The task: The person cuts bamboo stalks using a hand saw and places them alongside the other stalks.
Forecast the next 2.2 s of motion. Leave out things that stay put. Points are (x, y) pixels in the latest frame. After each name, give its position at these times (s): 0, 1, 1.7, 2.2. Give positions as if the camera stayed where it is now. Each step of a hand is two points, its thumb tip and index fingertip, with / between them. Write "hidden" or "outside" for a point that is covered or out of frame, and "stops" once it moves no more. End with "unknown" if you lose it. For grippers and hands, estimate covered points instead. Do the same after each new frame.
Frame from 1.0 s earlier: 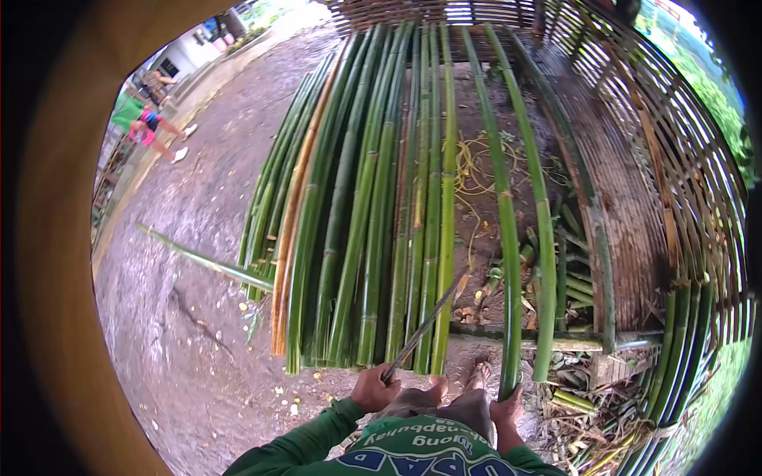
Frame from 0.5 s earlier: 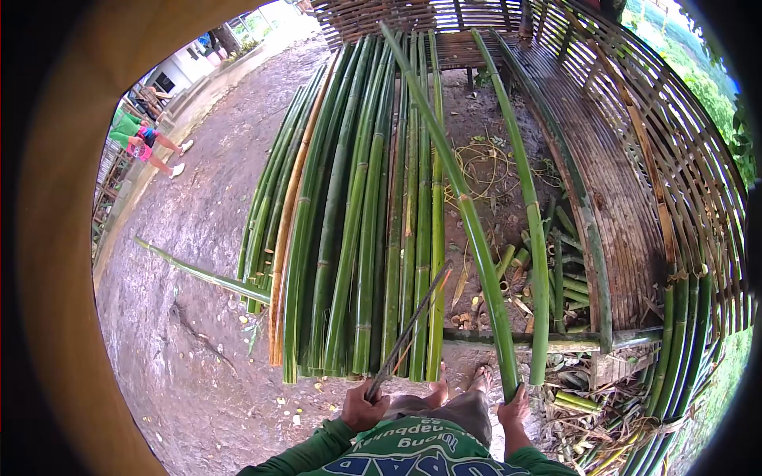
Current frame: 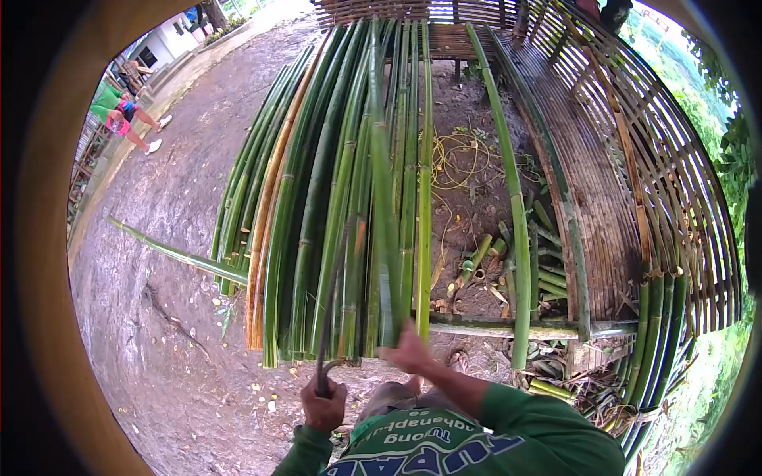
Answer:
hand saw: (337, 297) (435, 301) (467, 316) (418, 335)
long green bamboo stalk: (516, 194) (538, 224) (494, 208) (434, 198)
left hand: (342, 386)/(331, 392) (405, 376)/(404, 368) (438, 390)/(425, 392) (408, 413)/(396, 418)
right hand: (382, 347)/(403, 319) (506, 405)/(516, 397) (514, 384)/(523, 378) (483, 381)/(492, 372)

